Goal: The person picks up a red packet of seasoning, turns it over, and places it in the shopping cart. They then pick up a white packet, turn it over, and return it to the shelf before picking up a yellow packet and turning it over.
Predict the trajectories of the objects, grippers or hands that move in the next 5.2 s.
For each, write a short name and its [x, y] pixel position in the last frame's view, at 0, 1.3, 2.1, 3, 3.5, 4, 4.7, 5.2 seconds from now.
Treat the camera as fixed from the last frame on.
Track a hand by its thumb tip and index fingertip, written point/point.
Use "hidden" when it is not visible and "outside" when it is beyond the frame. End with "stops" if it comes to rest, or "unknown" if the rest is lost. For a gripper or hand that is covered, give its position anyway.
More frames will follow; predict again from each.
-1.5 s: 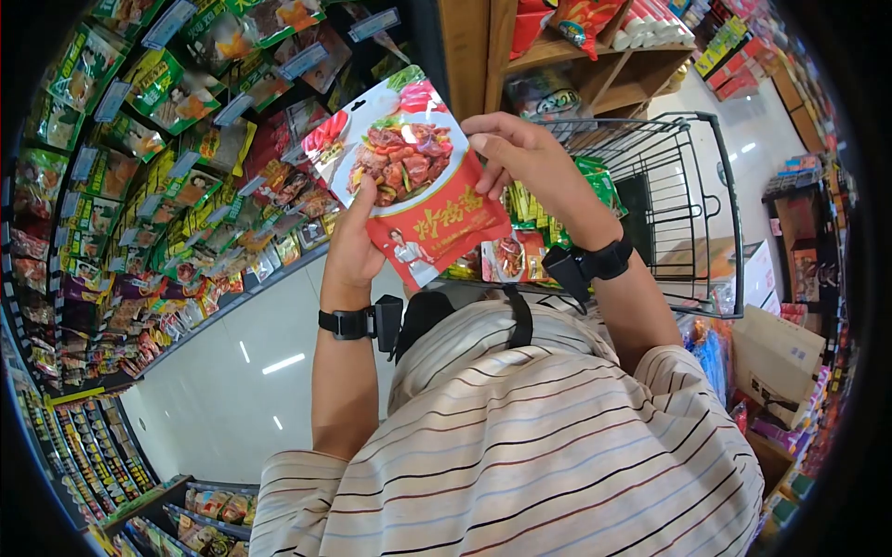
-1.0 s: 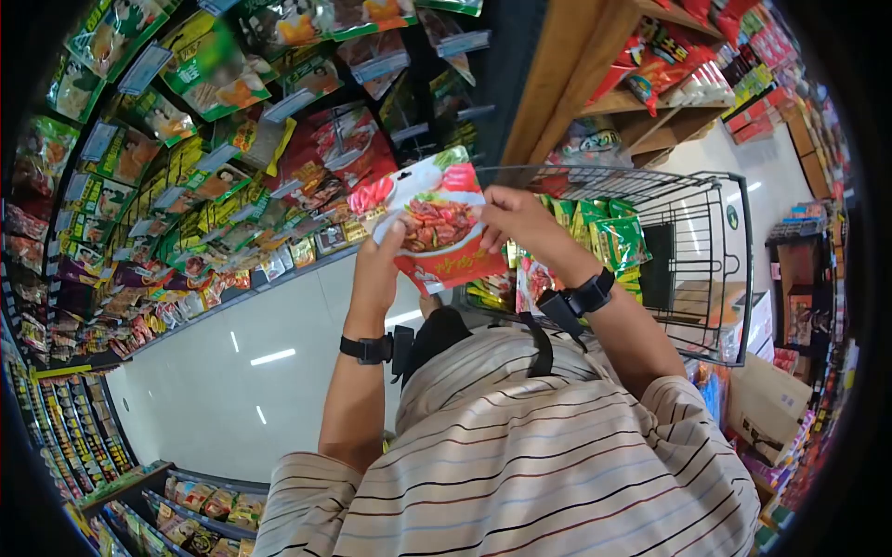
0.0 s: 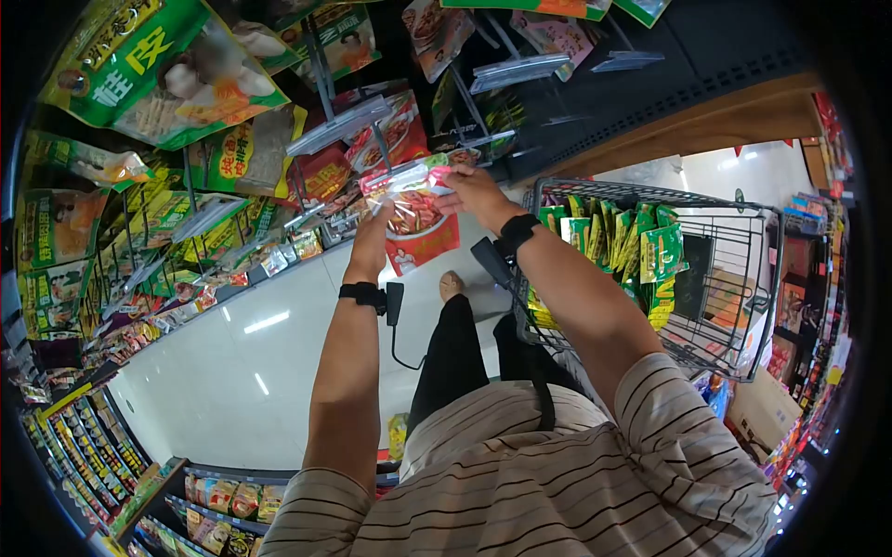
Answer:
red seasoning packet: [414, 212] [391, 170] [394, 139] stops
red seasoning packet: [591, 291] [591, 291] [591, 291] [591, 291] [579, 301] [638, 307] [673, 330] [659, 312]
left hand: [387, 201]/[386, 203] [364, 163]/[373, 171] [365, 191]/[371, 190] [469, 335]/[458, 327] [484, 337]/[479, 330] [591, 313]/[573, 295] [677, 341]/[676, 312] [677, 347]/[672, 313]
right hand: [443, 174]/[439, 174] [420, 142]/[421, 140] [559, 244]/[546, 249] [553, 306]/[551, 295] [604, 314]/[599, 288] [674, 319]/[674, 318] [763, 336]/[746, 339] [733, 347]/[693, 333]

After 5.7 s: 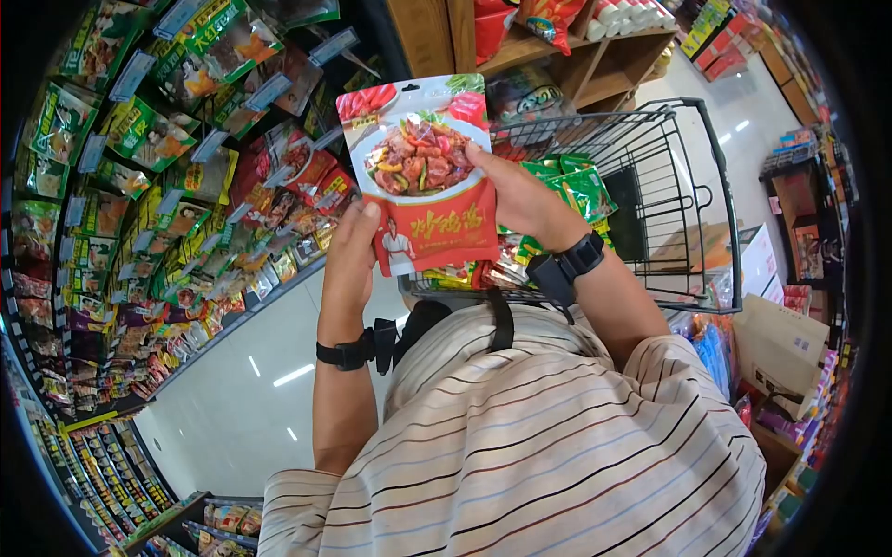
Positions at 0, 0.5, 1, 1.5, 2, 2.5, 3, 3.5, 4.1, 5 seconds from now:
red seasoning packet: [421, 174] [428, 178] [456, 157] [450, 167] [430, 174] [393, 172] [375, 181] [381, 175] [376, 174] [371, 173]
left hand: [370, 206]/[384, 199] [373, 208]/[386, 201] [396, 209]/[412, 201] [392, 218]/[414, 201] [357, 225]/[379, 205] [315, 233]/[338, 209] [295, 252]/[317, 220] stops
right hand: [470, 144]/[432, 155] [478, 148]/[444, 160] [506, 141]/[475, 142] [499, 155]/[468, 153] [498, 163]/[466, 160] [494, 170]/[454, 174] [473, 176]/[440, 175] [473, 170]/[439, 168] [471, 165]/[438, 166] [459, 170]/[427, 172]

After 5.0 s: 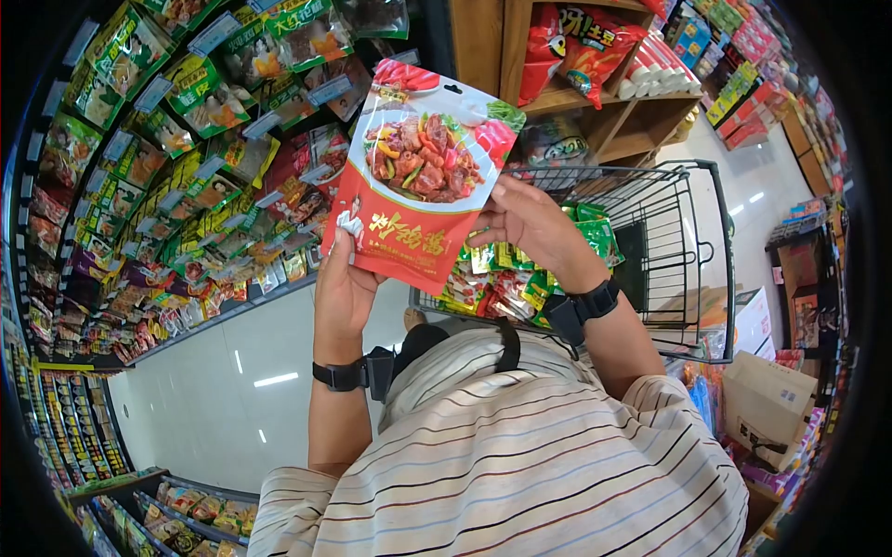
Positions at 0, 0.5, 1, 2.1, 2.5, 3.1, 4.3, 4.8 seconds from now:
red seasoning packet: [421, 175] [426, 185] [419, 194] [328, 187] [308, 191] [341, 188] [344, 180] [351, 171]
left hand: [338, 230]/[361, 208] [347, 230]/[371, 210] [363, 213]/[389, 207] [302, 217]/[323, 212] [299, 218]/[309, 212] [325, 204]/[345, 200] [343, 196]/[363, 191] [365, 180]/[398, 183]
right hand: [499, 185]/[470, 184] [483, 189]/[458, 183] [443, 202]/[429, 203] [329, 172]/[339, 191] [322, 175]/[327, 186] [342, 146]/[342, 161] [338, 187]/[337, 197] [354, 215]/[350, 227]

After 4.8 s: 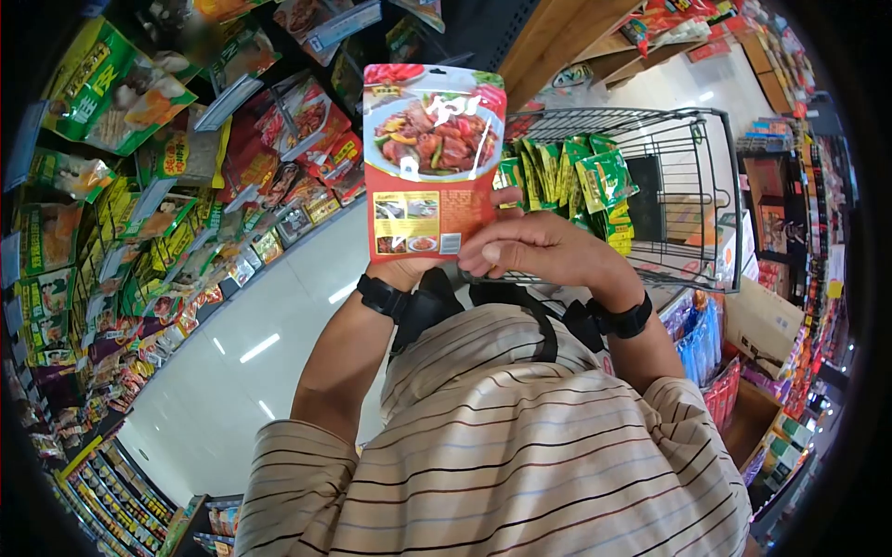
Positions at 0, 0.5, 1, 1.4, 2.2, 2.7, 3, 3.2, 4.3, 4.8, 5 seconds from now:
red seasoning packet: [432, 162] [398, 158] [382, 165] [362, 171] [338, 198] [324, 172] [323, 177] [320, 172] [301, 144] [314, 125] [314, 125]
left hand: [446, 170]/[493, 169] [401, 168]/[443, 157] [359, 183]/[362, 181] [323, 198]/[336, 191] [318, 210]/[330, 213] [302, 184]/[315, 189] [299, 190]/[312, 196] [297, 186]/[308, 193] [292, 162]/[303, 165] [301, 178]/[298, 170] [331, 233]/[332, 235]
right hand: [490, 249]/[468, 258] [481, 214]/[459, 219] [406, 179]/[400, 176] [416, 168]/[402, 172] [418, 199]/[412, 203] [408, 198]/[406, 205] [392, 184]/[389, 190] [355, 149]/[351, 145] [297, 118]/[298, 109] [298, 131]/[296, 126] [356, 138]/[347, 126]

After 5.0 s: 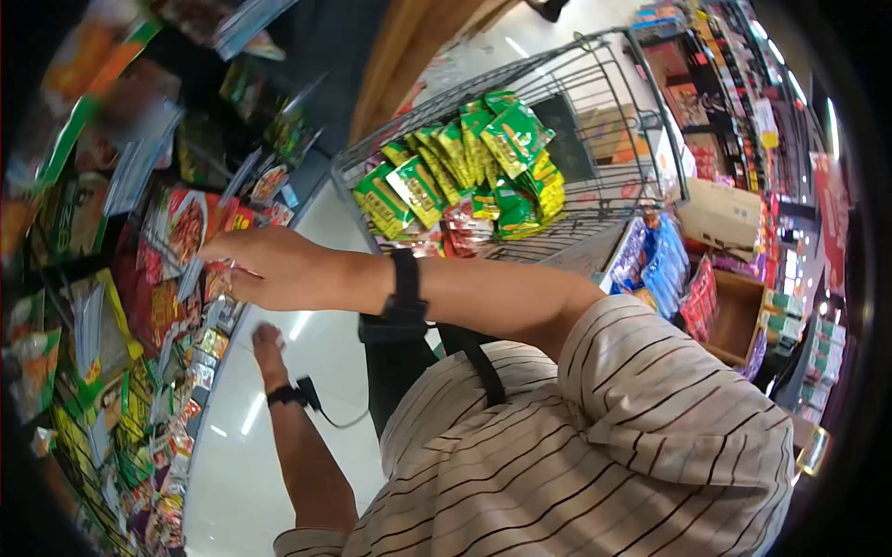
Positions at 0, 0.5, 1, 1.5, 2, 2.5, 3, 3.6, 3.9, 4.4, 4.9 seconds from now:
yellow and green spice packet: [516, 138] [516, 138] [516, 138] [515, 135] [541, 125] [546, 209] [515, 234] [503, 201] [465, 213] [320, 311] [280, 337]
white and pink packet: [221, 49] [221, 49] [221, 49] [221, 49] [221, 49] [221, 49] [221, 49] [221, 49] [221, 49] [221, 49] [232, 28]
left hand: [264, 324]/[266, 322] [321, 361]/[323, 361] [344, 350]/[347, 346] [380, 333]/[377, 331] [422, 268]/[410, 265] [518, 257]/[473, 200] [484, 263]/[472, 243] [493, 237]/[475, 207] [466, 261]/[446, 231] [322, 359]/[313, 333] [287, 377]/[277, 356]
right hand: [235, 271]/[218, 259] [488, 164]/[481, 166] [511, 166]/[502, 168] [514, 156]/[506, 159] [581, 133]/[573, 125] [597, 184]/[591, 182] [603, 170]/[579, 159] [555, 172]/[542, 176] [537, 166]/[513, 175] [298, 81]/[296, 52] [256, 20]/[257, 22]

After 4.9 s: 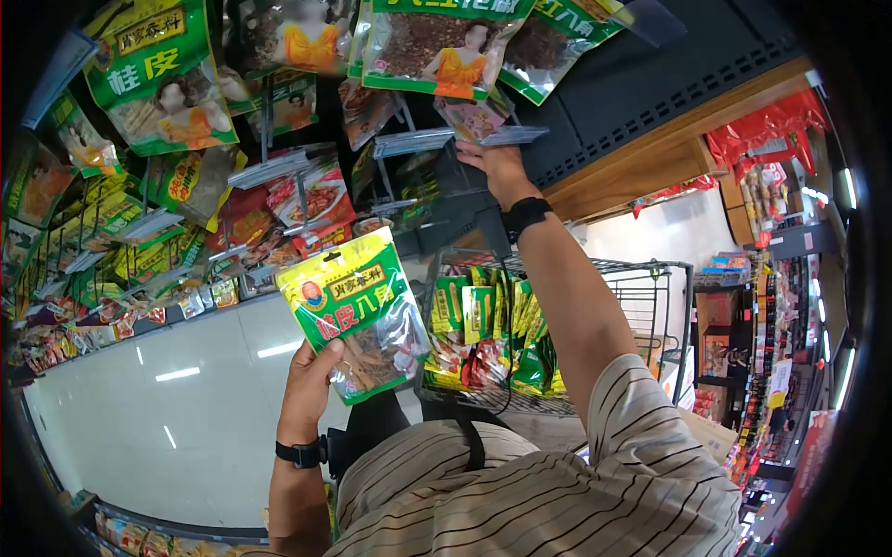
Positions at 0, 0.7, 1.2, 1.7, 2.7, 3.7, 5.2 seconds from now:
yellow and green spice packet: [355, 316] [365, 310] [370, 316] [373, 319] [420, 332] [549, 385] [535, 362]
white and pink packet: [475, 117] [482, 130] [464, 149] [468, 139] [475, 129] stops
left hand: [337, 344]/[339, 327] [343, 336]/[346, 319] [348, 341]/[350, 323] [351, 345]/[356, 328] [397, 361]/[399, 340] [533, 413]/[525, 392] [518, 387]/[511, 368]
right hand: [487, 124]/[481, 123] [497, 129]/[488, 128] [499, 132]/[488, 135] [497, 134]/[492, 128] [470, 324]/[454, 323] [583, 388]/[569, 380] [559, 364]/[547, 362]

